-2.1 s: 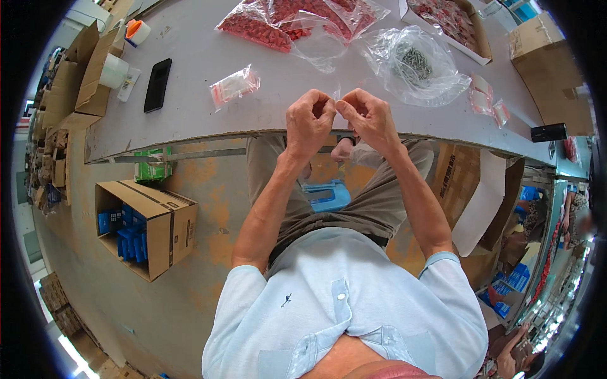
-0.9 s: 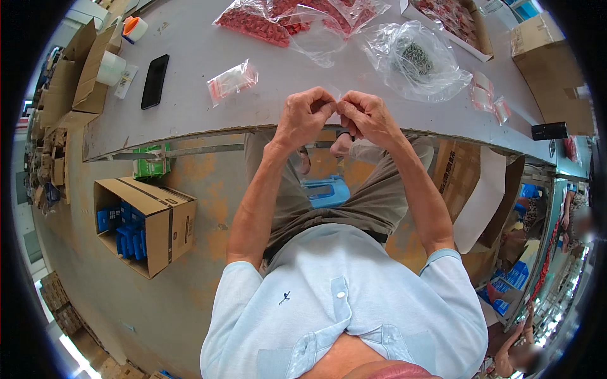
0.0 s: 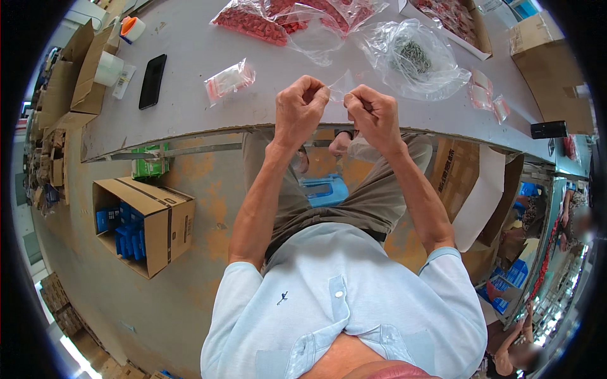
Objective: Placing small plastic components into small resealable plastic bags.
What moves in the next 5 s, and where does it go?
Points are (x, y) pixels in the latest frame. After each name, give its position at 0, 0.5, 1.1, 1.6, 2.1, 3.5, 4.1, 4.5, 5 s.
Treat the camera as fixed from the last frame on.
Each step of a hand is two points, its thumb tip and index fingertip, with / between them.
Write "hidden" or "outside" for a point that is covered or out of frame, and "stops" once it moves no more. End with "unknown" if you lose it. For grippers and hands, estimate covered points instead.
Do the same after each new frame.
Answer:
small clear zip bag: (340, 87) (346, 87) (341, 90) (344, 108) (337, 84) (329, 76) stops
small metal screw: hidden hidden hidden hidden hidden (401, 60) (334, 83) hidden hidden
left hand: (325, 89)/(324, 92) (335, 94)/(334, 90) (326, 94)/(325, 93) (335, 103)/(334, 101) (327, 85)/(327, 85) (320, 77)/(318, 77) (325, 78)/(323, 77) (325, 77)/(325, 76) (317, 73)/(318, 73)
right hand: (348, 100)/(348, 107) (350, 97)/(346, 103) (347, 105)/(356, 94) (353, 103)/(352, 104) (418, 56)/(418, 50) (412, 58)/(406, 55) (341, 74)/(336, 74) (339, 76)/(338, 71) (409, 57)/(410, 53)

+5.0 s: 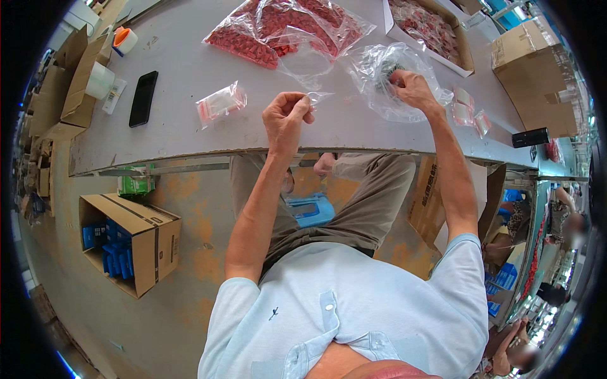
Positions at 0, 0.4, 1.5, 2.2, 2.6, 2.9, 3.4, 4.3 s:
small clear zip bag: (318, 99) (316, 98) (324, 104) (330, 109) (325, 112) (327, 110) stops
left hand: (306, 98)/(307, 98) (306, 98)/(306, 98) (315, 104)/(313, 102) (321, 104)/(320, 106) (318, 105)/(317, 102) (322, 108)/(320, 105) stops
right hand: (393, 79)/(394, 75) (393, 80)/(390, 75) (332, 101)/(332, 97) (335, 102)/(333, 103) (337, 101)/(333, 103) (333, 105)/(330, 106) (330, 109)/(328, 110) (339, 108)/(337, 109)

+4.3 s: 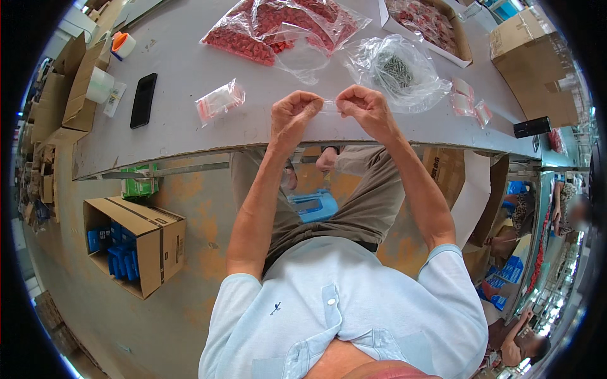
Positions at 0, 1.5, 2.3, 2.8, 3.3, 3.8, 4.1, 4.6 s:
left hand: (319, 103)/(320, 100) (318, 109)/(318, 107) (223, 119)/(215, 110) (232, 123)/(224, 112) (234, 124)/(223, 106) stops
right hand: (338, 101)/(336, 102) (402, 55)/(397, 53) (247, 93)/(243, 93) (235, 98)/(249, 104) (241, 93)/(247, 98) (245, 94)/(242, 95) (246, 98)/(243, 96) (249, 96)/(251, 91)

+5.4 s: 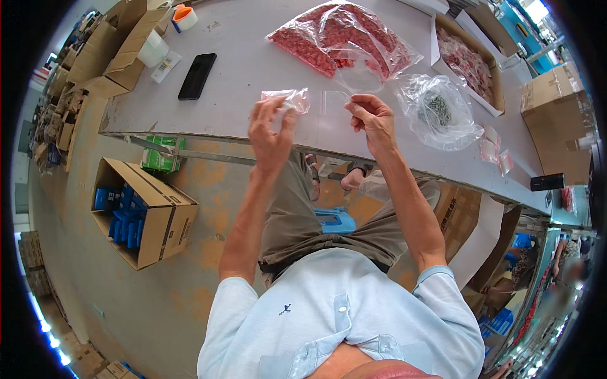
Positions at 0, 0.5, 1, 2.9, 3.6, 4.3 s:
small clear zip bag: (335, 103) (362, 116) (377, 118) (398, 157) (395, 156) (399, 161)
left hand: (293, 111)/(283, 96) (352, 117)/(349, 119) (370, 125)/(365, 126) (403, 144)/(400, 146) (397, 142)/(399, 138) (401, 156)/(402, 148)
right hand: (351, 105)/(352, 99) (384, 119)/(387, 113) (374, 124)/(374, 124) (410, 152)/(409, 153) (415, 148)/(409, 146) (410, 148)/(405, 148)

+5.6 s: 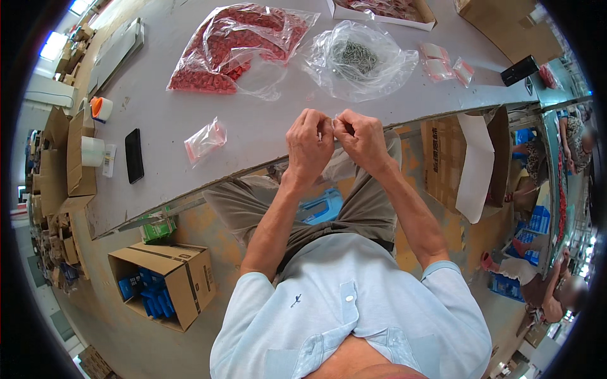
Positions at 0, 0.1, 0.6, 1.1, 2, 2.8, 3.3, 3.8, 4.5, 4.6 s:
small clear zip bag: (334, 123) (334, 123) (338, 134) (338, 130) (333, 120) (298, 103) (295, 104) stops
small metal screw: hidden hidden hidden hidden hidden hidden hidden (355, 59) (360, 47) (355, 48)
left hand: (326, 120)/(323, 121) (327, 119)/(323, 120) (332, 128)/(333, 126) (330, 127)/(328, 125) (324, 121)/(325, 121) (282, 114)/(283, 108) stops
right hand: (339, 126)/(344, 129) (339, 124)/(344, 127) (341, 123)/(341, 128) (342, 132)/(343, 132) (340, 127)/(341, 131) (352, 67)/(353, 57) (356, 63)/(357, 59) (357, 60)/(353, 57) (365, 45)/(359, 49) (361, 46)/(355, 51)

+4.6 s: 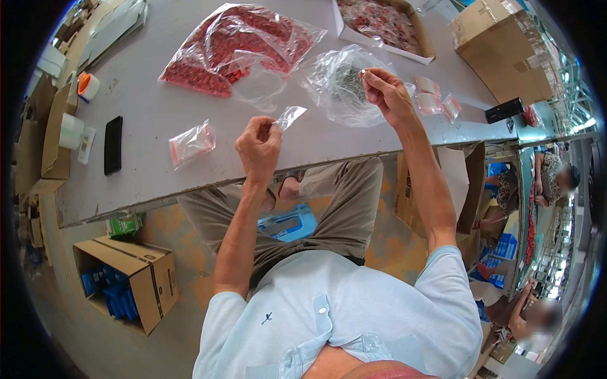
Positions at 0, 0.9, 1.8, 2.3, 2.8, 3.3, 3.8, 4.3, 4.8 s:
small clear zip bag: (289, 117) (288, 124) (272, 119) (265, 115) (263, 115) (265, 116) (267, 119) (263, 115) (256, 117)
small red plastic piece: hidden hidden hidden hidden (259, 77) (270, 125) hidden hidden hidden
small metal screw: (361, 74) (292, 123) hidden hidden hidden hidden hidden hidden hidden
left hand: (275, 125)/(273, 122) (282, 123)/(283, 124) (261, 122)/(264, 121) (258, 121)/(258, 120) (254, 122)/(253, 121) (257, 124)/(256, 122) (264, 125)/(263, 123) (253, 121)/(254, 121) (254, 121)/(255, 121)
right hand: (367, 73)/(360, 76) (294, 125)/(292, 117) (297, 94)/(295, 92) (239, 78)/(238, 72) (261, 82)/(263, 79) (274, 128)/(274, 127) (270, 118)/(272, 118) (257, 91)/(257, 85) (263, 118)/(262, 114)

